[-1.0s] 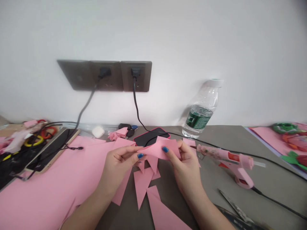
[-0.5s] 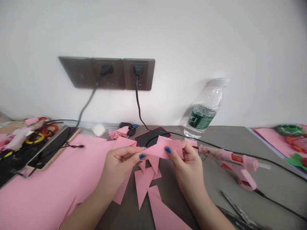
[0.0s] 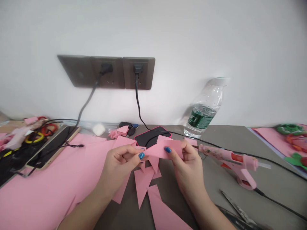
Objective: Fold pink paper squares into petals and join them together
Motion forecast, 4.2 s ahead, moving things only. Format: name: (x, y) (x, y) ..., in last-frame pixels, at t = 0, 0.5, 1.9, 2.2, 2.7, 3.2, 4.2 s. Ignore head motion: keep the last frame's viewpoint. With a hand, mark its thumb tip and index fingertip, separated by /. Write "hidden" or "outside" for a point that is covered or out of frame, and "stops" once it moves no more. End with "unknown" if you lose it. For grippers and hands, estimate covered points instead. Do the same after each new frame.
folded pink paper petal: (163, 148) (163, 148) (161, 151) (161, 149) (162, 150) (157, 154) (160, 155)
left hand: (145, 154)/(145, 155) (141, 150)/(144, 153) (144, 154)/(148, 149) (141, 155)/(145, 147) (139, 150)/(142, 148) (147, 160)/(150, 149) (146, 157)/(149, 151)
right hand: (167, 145)/(173, 155) (169, 145)/(174, 154) (165, 148)/(171, 157) (167, 146)/(172, 155) (169, 145)/(174, 153) (161, 150)/(170, 161) (157, 151)/(155, 153)

